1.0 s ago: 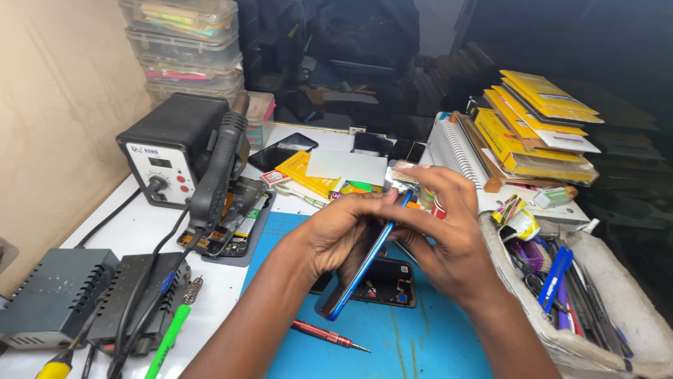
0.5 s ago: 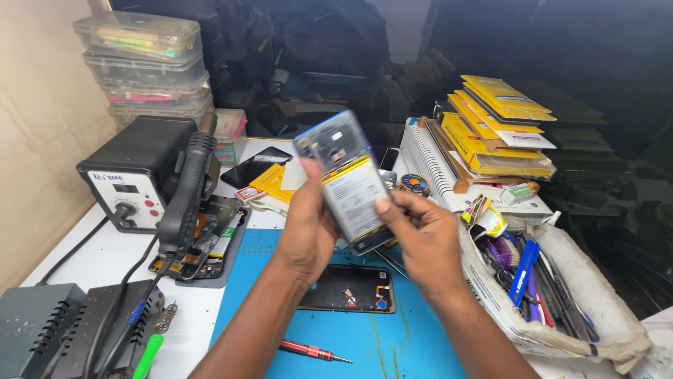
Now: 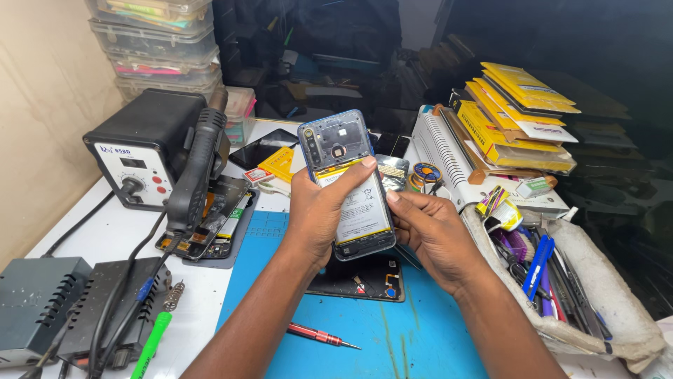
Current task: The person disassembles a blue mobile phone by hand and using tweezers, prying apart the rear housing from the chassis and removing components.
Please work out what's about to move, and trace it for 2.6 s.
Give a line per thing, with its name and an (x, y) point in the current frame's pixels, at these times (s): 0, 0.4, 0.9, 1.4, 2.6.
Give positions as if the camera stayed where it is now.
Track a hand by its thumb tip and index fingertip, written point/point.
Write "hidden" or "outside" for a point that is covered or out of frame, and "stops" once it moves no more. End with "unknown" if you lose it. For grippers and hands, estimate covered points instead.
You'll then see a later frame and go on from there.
blue phone with exposed battery: (348, 185) (352, 187) (350, 191) (360, 193) (368, 194)
left hand: (370, 164)/(371, 165) (374, 172)/(376, 170) (365, 165)/(372, 167) (374, 173)/(379, 169) (384, 178)/(387, 175)
right hand: (395, 195)/(371, 200) (397, 201)/(381, 208) (387, 205)/(376, 203) (385, 212)/(385, 201) (394, 210)/(398, 203)

